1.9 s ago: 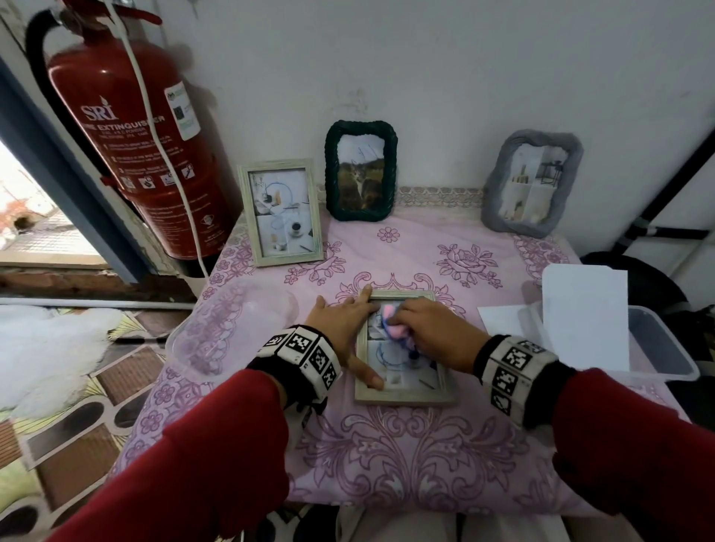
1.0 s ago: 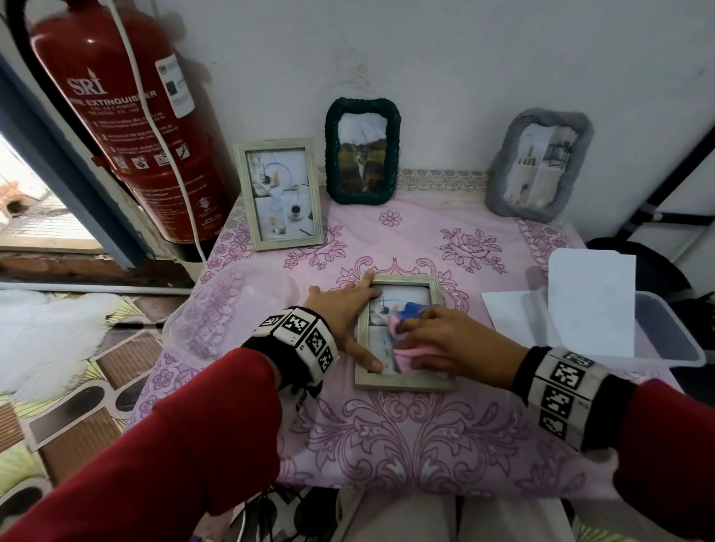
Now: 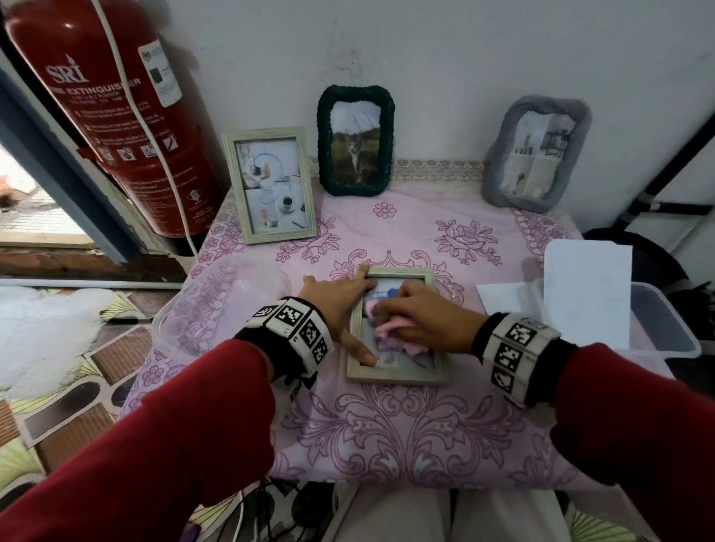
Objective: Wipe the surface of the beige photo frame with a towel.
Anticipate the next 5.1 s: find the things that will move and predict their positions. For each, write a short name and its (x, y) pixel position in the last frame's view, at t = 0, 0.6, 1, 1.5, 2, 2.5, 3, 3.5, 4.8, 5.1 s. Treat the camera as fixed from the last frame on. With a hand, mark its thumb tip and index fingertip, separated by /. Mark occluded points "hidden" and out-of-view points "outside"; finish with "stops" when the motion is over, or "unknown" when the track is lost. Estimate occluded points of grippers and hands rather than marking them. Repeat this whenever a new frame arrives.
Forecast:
pink and blue towel: (393, 325) (395, 329) (405, 323) (406, 320) (405, 331) (382, 307) (383, 299) (411, 328) (395, 349) (409, 324)
right hand: (382, 334)/(378, 323) (384, 336)/(384, 326) (393, 322)/(389, 307) (412, 337)/(406, 314) (411, 352)/(399, 331) (392, 320)/(387, 325) (392, 308)/(391, 314) (418, 330)/(416, 337) (393, 358)/(385, 347) (405, 330)/(401, 325)

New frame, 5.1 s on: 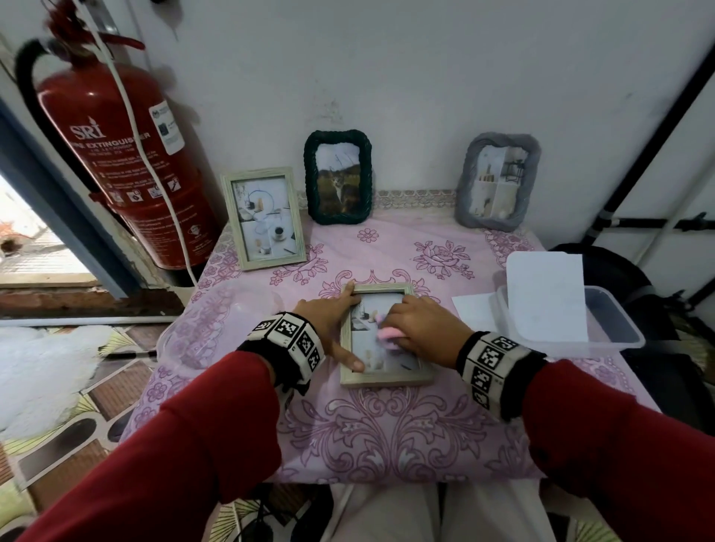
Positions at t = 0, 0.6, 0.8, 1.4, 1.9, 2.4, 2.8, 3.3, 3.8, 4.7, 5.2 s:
pink and blue towel: (390, 333) (392, 338) (391, 339) (387, 316) (373, 312) (247, 292) (229, 322) (205, 319) (228, 333) stops
left hand: (360, 370)/(361, 292) (372, 351)/(366, 297) (367, 333)/(370, 310) (376, 315)/(360, 278) (357, 314)/(369, 298) (233, 303)/(251, 276) (208, 331)/(227, 303) (259, 318)/(252, 309) (267, 337)/(273, 306) (350, 328)/(338, 311) (363, 338)/(344, 312)
right hand: (387, 338)/(384, 335) (393, 317)/(390, 306) (398, 321)/(415, 299) (398, 313)/(389, 280) (393, 296)/(393, 278) (398, 347)/(413, 302) stops

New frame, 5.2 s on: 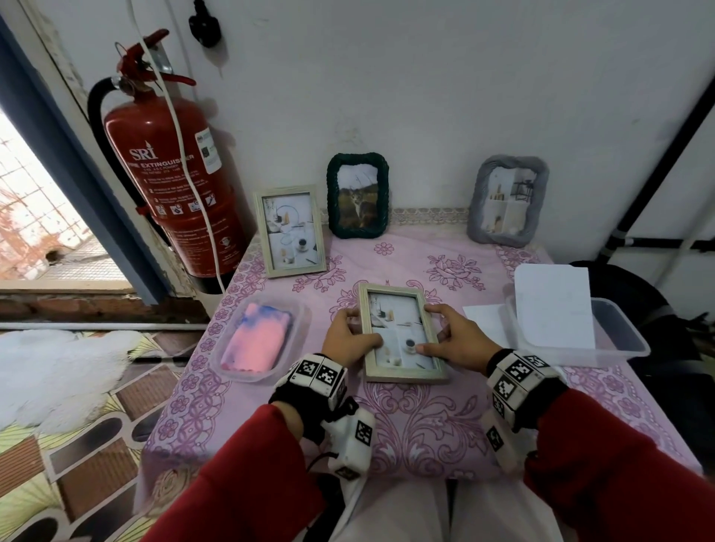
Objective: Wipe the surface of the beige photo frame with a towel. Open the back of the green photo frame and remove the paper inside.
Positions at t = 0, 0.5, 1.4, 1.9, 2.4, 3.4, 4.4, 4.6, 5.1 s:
beige photo frame: (400, 333) (404, 328) (433, 247) (437, 211) (442, 202) (442, 219) stops
left hand: (378, 341)/(360, 317) (382, 339)/(366, 306) (392, 219)/(397, 224) (403, 191)/(406, 195) (413, 188)/(415, 187) (412, 205)/(413, 205) (382, 196)/(378, 189) (351, 180)/(356, 169) (329, 154)/(325, 144)
right hand: (415, 348)/(426, 305) (416, 346)/(431, 300) (447, 268)/(476, 213) (461, 215)/(474, 175) (465, 207)/(473, 170) (466, 226)/(474, 193) (471, 179)/(468, 161) (442, 167)/(431, 164) (388, 151)/(387, 144)

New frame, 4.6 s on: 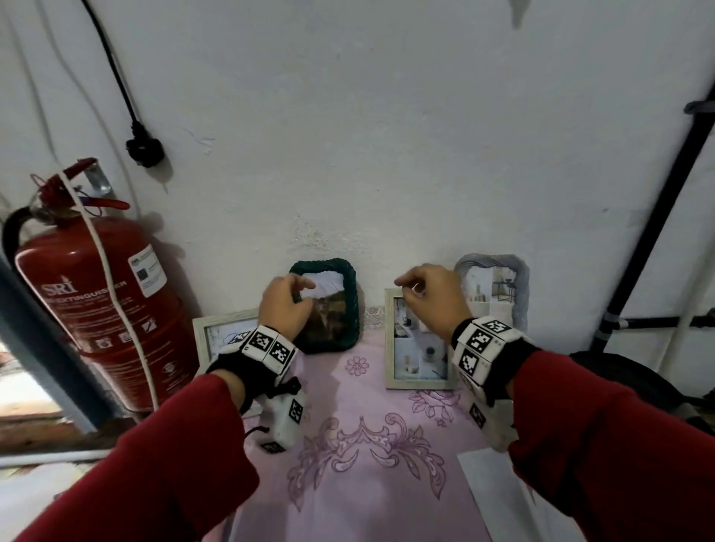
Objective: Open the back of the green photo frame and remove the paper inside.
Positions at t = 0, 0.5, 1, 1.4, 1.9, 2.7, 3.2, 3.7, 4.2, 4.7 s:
green photo frame: (324, 305) (324, 305) (322, 306) (321, 287) (321, 250) (390, 419) (405, 474) (406, 487) (406, 471) (406, 484)
left hand: (308, 301)/(314, 288) (286, 266)/(281, 254) (294, 281)/(291, 266) (292, 268)/(288, 254) (288, 228)/(272, 203) (346, 397)/(341, 382) (367, 447)/(352, 419) (455, 512)/(429, 443) (384, 482)/(374, 434) (343, 484)/(341, 446)
right hand: (410, 285)/(398, 282) (350, 260)/(349, 251) (341, 271)/(344, 254) (345, 262)/(347, 256) (371, 213)/(368, 201) (454, 413)/(453, 360) (460, 466)/(452, 436) (458, 466)/(434, 447) (443, 473)/(432, 433) (466, 495)/(457, 454)

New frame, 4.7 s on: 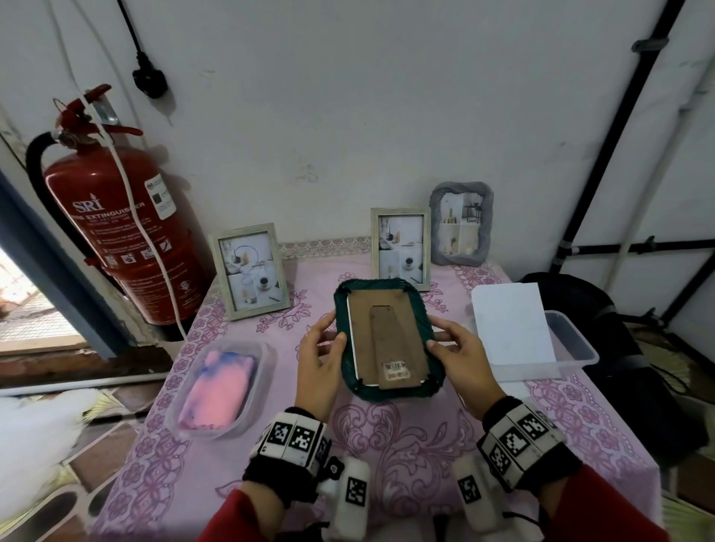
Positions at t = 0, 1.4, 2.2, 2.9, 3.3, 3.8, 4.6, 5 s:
green photo frame: (388, 340) (385, 379) (385, 378) (386, 379) (387, 379) (387, 380) (383, 387) (383, 388)
brown frame backing board: (387, 339) (384, 378) (384, 377) (385, 378) (385, 378) (386, 380) (382, 387) (382, 388)
left hand: (341, 333)/(339, 310) (358, 415)/(349, 364) (357, 413)/(349, 361) (352, 413)/(353, 365) (345, 384)/(350, 360) (339, 339)/(337, 330) (348, 340)/(342, 338) (345, 342)/(341, 339)
right hand: (431, 340)/(426, 316) (418, 406)/(421, 356) (423, 407)/(423, 355) (429, 409)/(423, 357) (434, 390)/(421, 357) (405, 331)/(406, 322) (396, 334)/(404, 331) (401, 339)/(405, 332)

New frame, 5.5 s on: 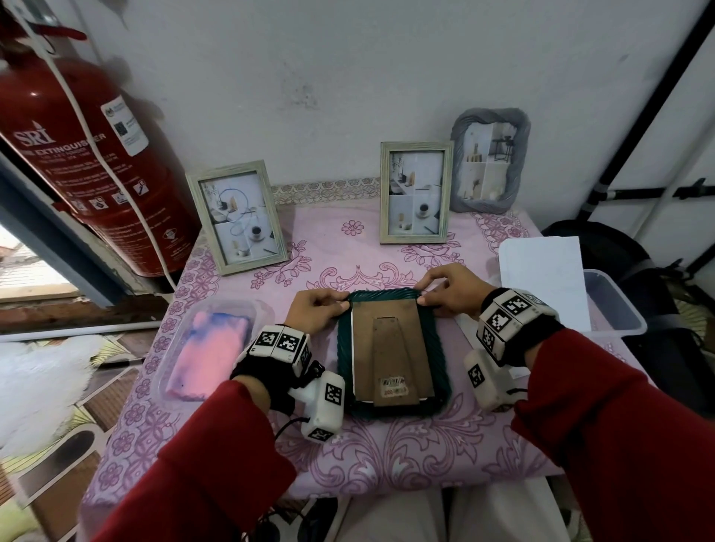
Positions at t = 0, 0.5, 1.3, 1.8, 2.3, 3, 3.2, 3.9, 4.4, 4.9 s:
brown frame backing board: (391, 351) (391, 351) (392, 352) (387, 349) (369, 344) (341, 342) (330, 344) (299, 351) stops
left hand: (346, 303)/(344, 295) (344, 304)/(343, 294) (396, 359)/(375, 370) (383, 357)/(369, 359) (367, 356)/(339, 327) (375, 361)/(351, 316) (367, 365)/(349, 323) (325, 367)/(319, 331) (335, 343)/(333, 333) (363, 344)/(348, 341)
right hand: (417, 301)/(419, 293) (419, 299)/(415, 294) (430, 356)/(426, 310) (424, 354)/(422, 309) (422, 356)/(417, 314) stops

